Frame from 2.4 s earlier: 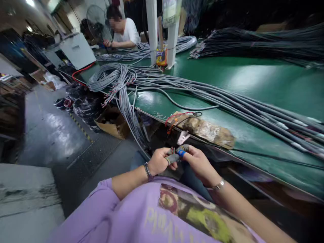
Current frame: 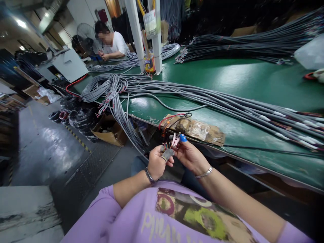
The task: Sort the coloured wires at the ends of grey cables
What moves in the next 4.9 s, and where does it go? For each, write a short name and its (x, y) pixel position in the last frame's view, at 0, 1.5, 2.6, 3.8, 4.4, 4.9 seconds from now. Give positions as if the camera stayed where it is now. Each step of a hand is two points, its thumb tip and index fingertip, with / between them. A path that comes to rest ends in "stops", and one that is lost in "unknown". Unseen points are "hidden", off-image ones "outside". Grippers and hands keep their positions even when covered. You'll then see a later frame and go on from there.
single grey cable with coloured wire ends: (166, 149) (168, 157) (164, 149) hidden hidden hidden
left hand: (173, 148)/(171, 154) (180, 162)/(175, 164) (173, 149)/(172, 153) (174, 156)/(169, 153) (164, 127)/(162, 126) (187, 110)/(186, 94)
right hand: (181, 134)/(175, 139) (172, 156)/(174, 158) (176, 139)/(175, 145) (187, 142)/(181, 154) (206, 116)/(208, 123) (210, 112)/(210, 120)

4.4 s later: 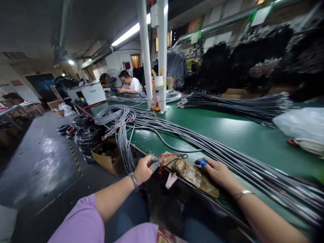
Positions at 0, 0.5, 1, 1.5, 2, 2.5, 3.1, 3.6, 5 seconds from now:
bunch of grey cables with white sleeves and coloured wire ends: (256, 177) (256, 177) (260, 179) (263, 183) (247, 180) (270, 196) (84, 83) outside (132, 195)
left hand: (160, 164)/(159, 162) (183, 150)/(184, 136) (183, 153)/(180, 145) (182, 146)/(186, 131) (179, 148)/(177, 145) (179, 147)/(177, 143) (111, 94)/(108, 94) (26, 183)/(34, 182) (148, 213)/(151, 210)
right hand: (199, 161)/(202, 169) (203, 158)/(203, 166) (202, 159)/(204, 167) (202, 160)/(204, 167) (201, 162)/(203, 167) (209, 158)/(210, 164) (216, 158)/(218, 164) (213, 161)/(214, 168) (147, 200)/(144, 201)

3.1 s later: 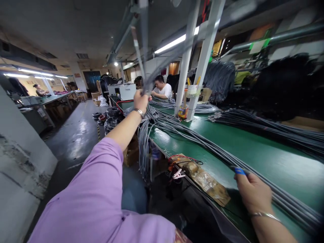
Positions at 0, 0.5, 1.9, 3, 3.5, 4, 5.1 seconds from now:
bunch of grey cables with white sleeves and coloured wire ends: (146, 78) (63, 149) (147, 163) (116, 157) (140, 169) (155, 186) (158, 188)
left hand: (149, 91)/(147, 90) (89, 131)/(92, 132) (152, 190)/(154, 192) (137, 175)/(139, 177) unknown
right hand: (235, 171)/(236, 178) (230, 173)/(229, 179) (154, 179)/(151, 181) (162, 179)/(160, 182) (142, 181)/(146, 169) (156, 188)/(152, 187) (155, 190)/(155, 194)

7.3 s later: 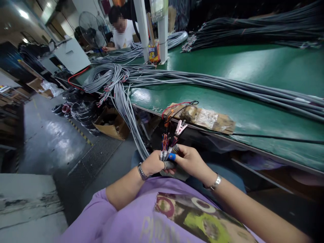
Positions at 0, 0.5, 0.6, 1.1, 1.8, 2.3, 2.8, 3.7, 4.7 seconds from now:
bunch of grey cables with white sleeves and coloured wire ends: (165, 154) (157, 148) (159, 149) (153, 145) (161, 148) (156, 147) (160, 148) (158, 147) (160, 139)
left hand: (180, 167)/(175, 167) (174, 154)/(169, 156) (175, 157)/(170, 159) (170, 148)/(167, 154) (177, 155)/(172, 159) (172, 149)/(170, 157) (176, 152)/(172, 159) (173, 151)/(170, 157) (179, 144)/(173, 149)
right hand: (167, 154)/(172, 157) (167, 151)/(170, 153) (166, 151)/(170, 154) (171, 148)/(172, 152) (167, 147)/(171, 153) (171, 146)/(174, 151) (171, 149)/(173, 152) (170, 147)/(172, 142) (183, 123)/(175, 130)

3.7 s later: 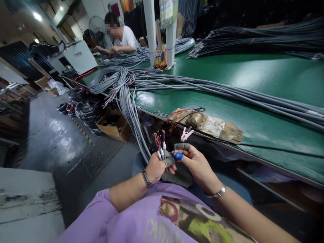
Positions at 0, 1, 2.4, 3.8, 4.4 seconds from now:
bunch of grey cables with white sleeves and coloured wire ends: (162, 153) (165, 144) (165, 143) (163, 142) (163, 146)
left hand: (177, 157)/(174, 164) (185, 151)/(178, 156) (184, 146)/(179, 154) (182, 144)/(179, 150) (181, 148)/(177, 155)
right hand: (174, 153)/(177, 148) (190, 130)/(180, 136) (193, 127)/(183, 134) (191, 128)/(184, 131) (191, 136)/(182, 143)

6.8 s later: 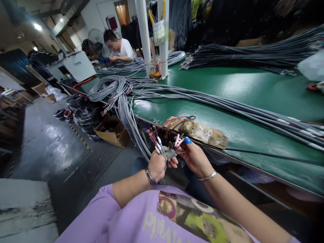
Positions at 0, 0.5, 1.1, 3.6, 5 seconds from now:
left hand: (175, 150)/(174, 155) (175, 149)/(174, 155) (177, 155)/(174, 163) (177, 147)/(175, 157) (173, 149)/(171, 157)
right hand: (185, 137)/(179, 142) (183, 135)/(177, 138) (176, 152)/(176, 154) (185, 135)/(168, 140) (176, 157)/(178, 160)

